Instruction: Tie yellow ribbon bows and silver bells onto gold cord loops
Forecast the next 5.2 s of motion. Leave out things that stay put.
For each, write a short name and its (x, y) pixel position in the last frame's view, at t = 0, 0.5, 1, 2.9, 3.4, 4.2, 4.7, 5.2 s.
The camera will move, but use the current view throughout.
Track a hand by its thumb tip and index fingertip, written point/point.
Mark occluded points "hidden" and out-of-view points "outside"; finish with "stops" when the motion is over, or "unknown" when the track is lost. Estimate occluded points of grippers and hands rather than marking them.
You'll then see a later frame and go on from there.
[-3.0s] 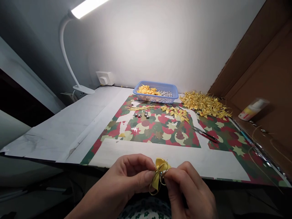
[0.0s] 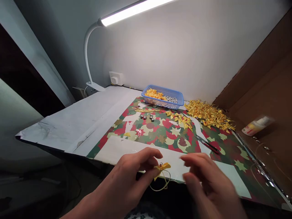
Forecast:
yellow ribbon bow with silver bell and gold cord loop: (162, 170) (162, 167) (162, 168) (156, 170) (157, 168) (158, 165) (158, 167) (156, 169)
needle with yellow thread: (159, 185) (156, 186) hidden hidden hidden (154, 190) (150, 191) (147, 191)
left hand: (163, 168)/(163, 162) (162, 165)/(162, 165) (161, 164)/(157, 173) (157, 167)/(159, 173) unknown
right hand: (180, 175)/(178, 166) (170, 169)/(166, 179) (172, 170)/(170, 177) unknown

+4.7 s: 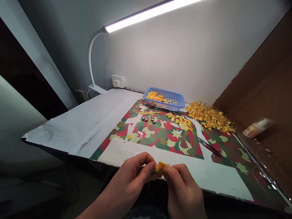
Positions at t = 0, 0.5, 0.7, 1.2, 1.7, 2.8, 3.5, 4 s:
needle with yellow thread: (153, 192) (150, 192) (148, 192) (148, 191) (149, 193) hidden (184, 172) (202, 167)
left hand: (161, 161)/(159, 176) (163, 160)/(158, 176) (160, 157)/(154, 174) (159, 157)/(154, 173) (168, 164)/(162, 177) (168, 161)/(164, 176) (161, 160)/(159, 178) (160, 160)/(162, 177)
right hand: (168, 173)/(162, 173) (166, 172)/(161, 168) (165, 172)/(159, 169) (167, 171)/(160, 176) (167, 168)/(162, 177) (164, 171)/(156, 173) (217, 154)/(214, 157) (236, 149)/(242, 155)

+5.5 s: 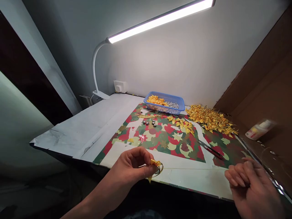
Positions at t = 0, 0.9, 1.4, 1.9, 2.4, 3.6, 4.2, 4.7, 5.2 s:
yellow ribbon bow with silver bell and gold cord loop: (155, 168) (154, 170) (172, 169) (175, 169) (177, 172) (177, 166) (172, 161) (176, 163) (177, 169)
needle with yellow thread: (201, 169) (210, 174) (199, 164) (199, 164) (199, 164) (199, 164) (199, 164) hidden hidden
red and black thread snips: (211, 150) (211, 150) (209, 147) (211, 149) (219, 142) (189, 168) (201, 148) (204, 148) (204, 148)
left hand: (162, 166)/(150, 167) (162, 167)/(159, 148) (173, 172)/(175, 161) (173, 174)/(177, 174) (169, 170)/(177, 172) (172, 167)/(179, 168) (166, 161)/(173, 145) (169, 162)/(175, 165) (169, 162)/(172, 154)
right hand: (238, 158)/(242, 164) (266, 166)/(270, 170) (214, 150)/(213, 147) (214, 153)/(210, 147) (223, 147)/(219, 145) (195, 168)/(187, 160) (204, 150)/(201, 145) (183, 163)/(180, 165) (187, 168)/(188, 173)

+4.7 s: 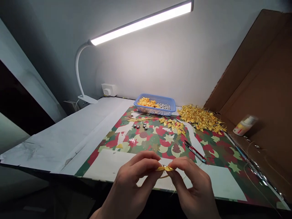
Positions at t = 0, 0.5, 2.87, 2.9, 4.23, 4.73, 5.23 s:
yellow ribbon bow with silver bell and gold cord loop: (165, 169) (164, 177) hidden hidden hidden hidden hidden
needle with yellow thread: hidden hidden (188, 167) (189, 167) (185, 180) (187, 184) (190, 168)
left hand: (158, 169)/(163, 172) (153, 172)/(160, 161) (172, 175)/(172, 175) (172, 175)/(172, 175) unknown
right hand: (172, 169)/(168, 172) (175, 174)/(175, 180) (204, 150)/(205, 150) (204, 150)/(205, 150) (198, 161)/(206, 173) (195, 150)/(211, 168) (200, 120)/(218, 139)

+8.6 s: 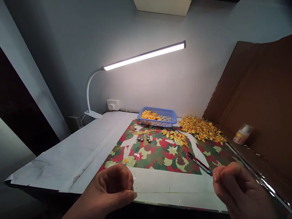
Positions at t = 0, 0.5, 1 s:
needle with yellow thread: (182, 192) (193, 191) (190, 182)
left hand: (137, 192)/(122, 193) (142, 200)/(127, 199) (158, 183)/(151, 182)

